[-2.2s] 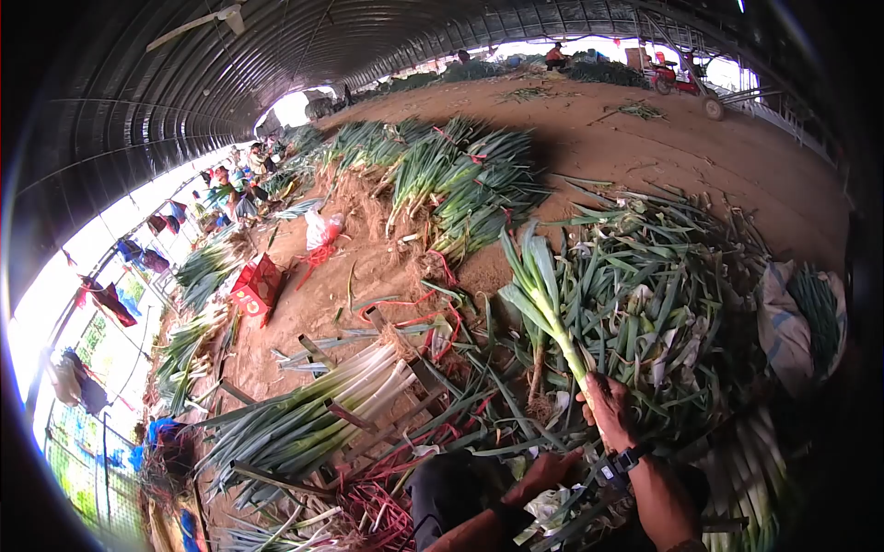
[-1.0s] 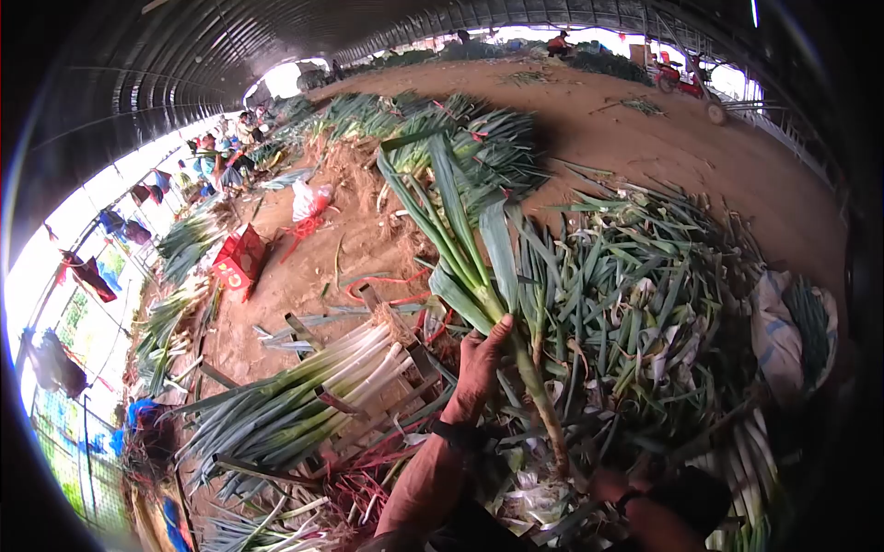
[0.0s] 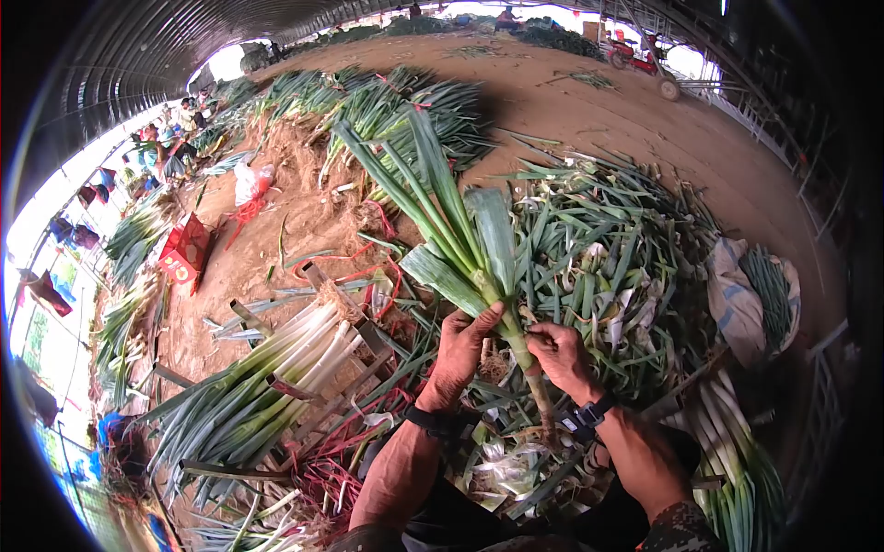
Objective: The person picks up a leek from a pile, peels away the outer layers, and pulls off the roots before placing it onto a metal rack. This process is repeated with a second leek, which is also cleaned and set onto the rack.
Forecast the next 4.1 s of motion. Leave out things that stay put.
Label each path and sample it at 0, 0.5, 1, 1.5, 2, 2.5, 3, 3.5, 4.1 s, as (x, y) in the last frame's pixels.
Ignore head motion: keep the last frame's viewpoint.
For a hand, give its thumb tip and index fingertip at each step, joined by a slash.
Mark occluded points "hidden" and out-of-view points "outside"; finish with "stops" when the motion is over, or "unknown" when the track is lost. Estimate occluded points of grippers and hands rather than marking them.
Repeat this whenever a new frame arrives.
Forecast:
large leek with broad green leaves: (500, 309) (494, 306) (502, 309) (490, 302) (508, 311) (511, 306) (510, 303) (539, 279) (517, 290)
left hand: (499, 309)/(505, 307) (489, 300)/(499, 296) (496, 301)/(504, 292) (479, 292)/(485, 282) (496, 317)/(505, 317) (499, 311)/(506, 305) (507, 300)/(506, 295) (443, 286)/(453, 288) (524, 330)/(523, 327)
right hand: (528, 340)/(524, 338) (535, 347)/(533, 351) (534, 370)/(534, 376) (518, 400)/(512, 385) (524, 388)/(525, 368) (540, 380)/(533, 372) (543, 377)/(538, 376) (563, 343)/(553, 351) (556, 365)/(545, 369)

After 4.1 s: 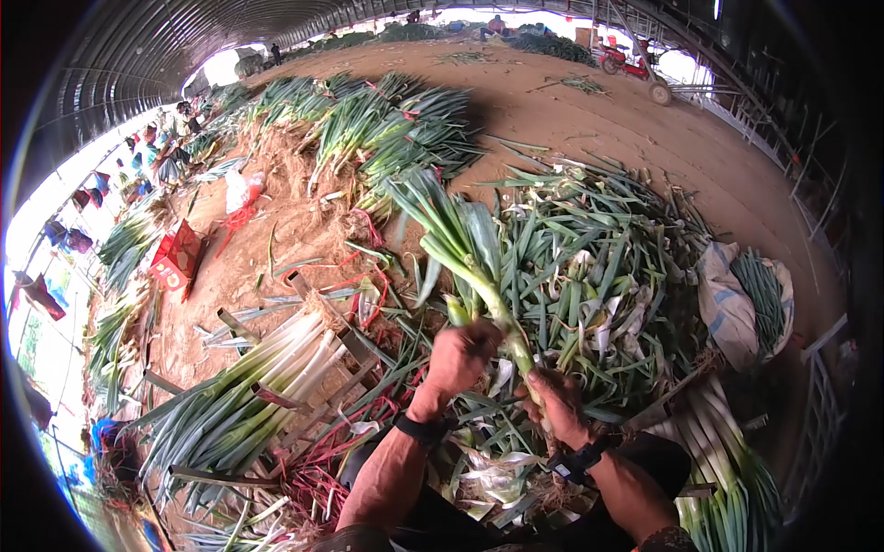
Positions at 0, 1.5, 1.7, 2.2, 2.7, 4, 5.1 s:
large leek with broad green leaves: (495, 301) (489, 292) (493, 292) (489, 287) (525, 287) (471, 307) (404, 315)
left hand: (501, 342)/(500, 338) (492, 324)/(495, 329) (503, 339)/(502, 342) (505, 338)/(507, 329) (533, 407)/(534, 409) (481, 311)/(485, 307) (372, 295)/(398, 292)
right hand: (534, 376)/(525, 380) (536, 369)/(517, 377) (539, 363)/(519, 373) (550, 355)/(522, 372) (569, 330)/(530, 350) (523, 374)/(511, 378) (518, 448)/(514, 447)

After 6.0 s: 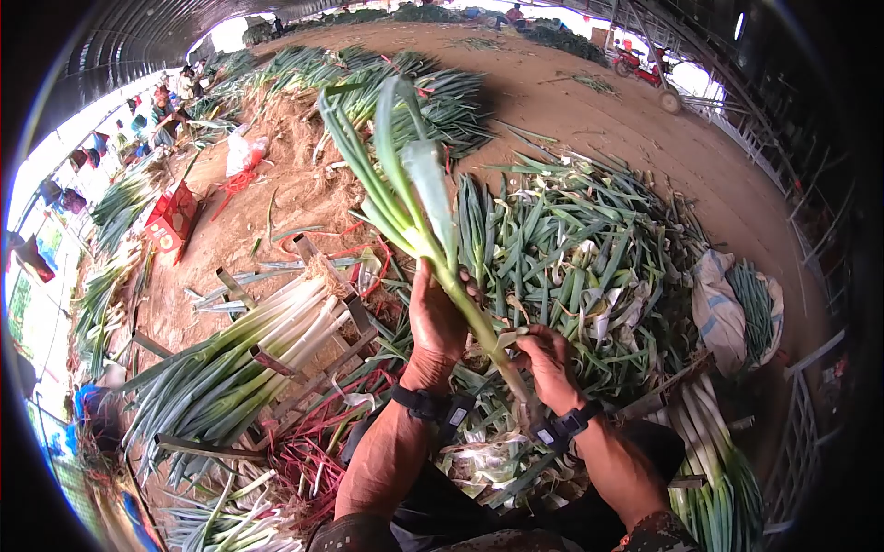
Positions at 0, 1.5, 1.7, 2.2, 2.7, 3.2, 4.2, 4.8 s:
large leek with broad green leaves: (450, 282) (434, 300) (440, 303) (444, 304) (448, 307) (450, 307) (484, 322) (457, 311)
left hand: (419, 261)/(453, 251) (390, 266)/(444, 269) (401, 266)/(450, 265) (404, 266)/(459, 278) (408, 272)/(463, 280) (412, 273)/(468, 285) (469, 291)/(511, 318) (427, 271)/(478, 288)
right hand: (520, 336)/(515, 332) (500, 366)/(499, 358) (484, 357)/(482, 350) (485, 352)/(483, 348) (490, 353)/(489, 348) (492, 351)/(493, 347) (502, 372)/(507, 367) (522, 417)/(527, 407)

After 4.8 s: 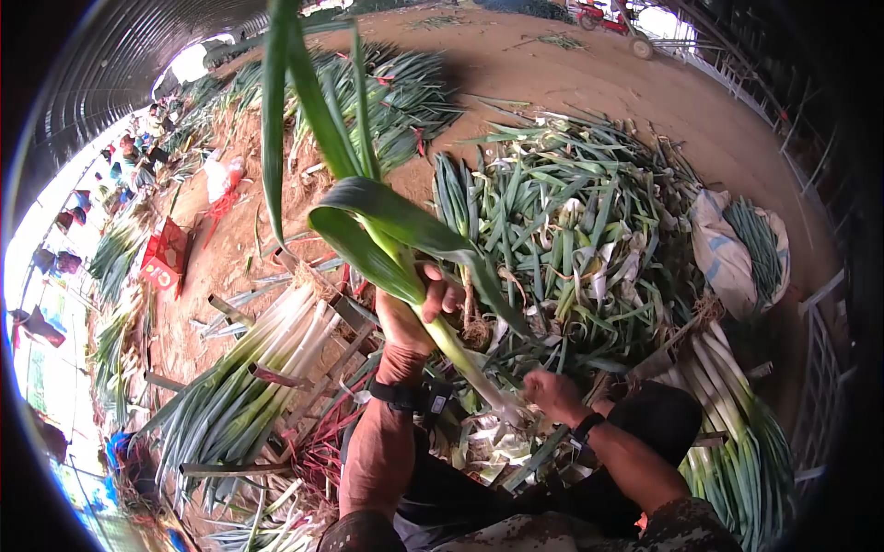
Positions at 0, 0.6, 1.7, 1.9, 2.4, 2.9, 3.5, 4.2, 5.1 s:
large leek with broad green leaves: (417, 301) (422, 295) (389, 284) (392, 286) (366, 287) (383, 285) (407, 255) (427, 249) (452, 250)
left hand: (381, 265)/(433, 274) (409, 248)/(427, 247) (358, 249)/(374, 254) (364, 253)/(380, 254) (332, 255)/(347, 268) (350, 244)/(367, 247) (429, 244)/(413, 239) (415, 244)/(440, 241) (475, 282)/(475, 304)
right hand: (521, 394)/(526, 383) (480, 387)/(476, 385) (520, 384)/(522, 351) (494, 344)/(473, 356) (567, 463)/(558, 475) (518, 357)/(526, 343) (510, 368)/(524, 312) (536, 410)/(505, 414) (529, 397)/(518, 386)

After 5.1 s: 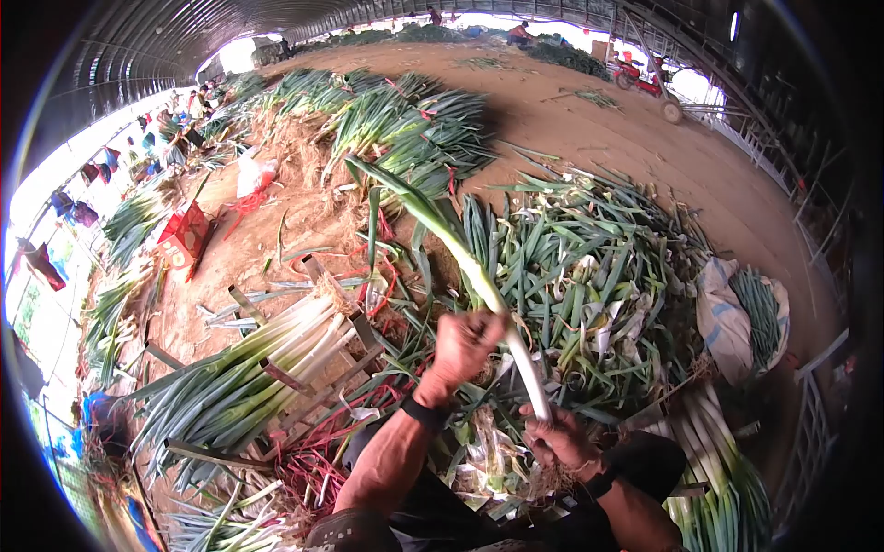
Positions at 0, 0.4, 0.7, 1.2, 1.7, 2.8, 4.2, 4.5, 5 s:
large leek with broad green leaves: (483, 284) (505, 286) (469, 290) (284, 276) (198, 378) (260, 402) (272, 394) stops
left hand: (500, 315)/(496, 335) (470, 304)/(454, 281) (464, 287)/(482, 286) (280, 273)/(292, 275) (158, 381)/(170, 392) (258, 390)/(268, 400) (431, 293)/(434, 304) (478, 336)/(473, 340) (497, 352)/(489, 354)
right hand: (532, 424)/(522, 414) (543, 417)/(533, 407) (549, 449)/(533, 441) (537, 429)/(520, 432) (489, 455)/(482, 456) (479, 464)/(475, 466) (542, 371)/(531, 371) (546, 390)/(535, 389) (545, 382)/(535, 380)

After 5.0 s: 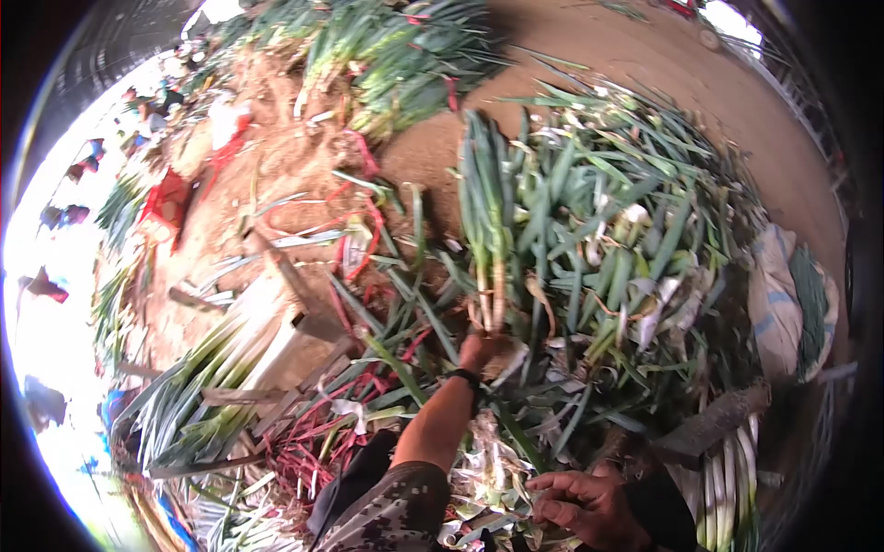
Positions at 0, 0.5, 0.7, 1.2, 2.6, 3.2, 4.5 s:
leek with blue-green leaves: (497, 248) (512, 274) (518, 299) (609, 372) (566, 325) (464, 334) (490, 350)
left hand: (506, 339)/(496, 338) (549, 389)/(552, 370) (549, 432)/(555, 415) outside (483, 460)/(488, 441) (426, 360)/(442, 338) (455, 452)/(467, 414)
right hand: (544, 505)/(532, 488) (558, 506)/(541, 492) (608, 465)/(582, 457) (568, 501)/(547, 478) (582, 441)/(569, 444) (515, 495)/(513, 489) (519, 466)/(532, 430)

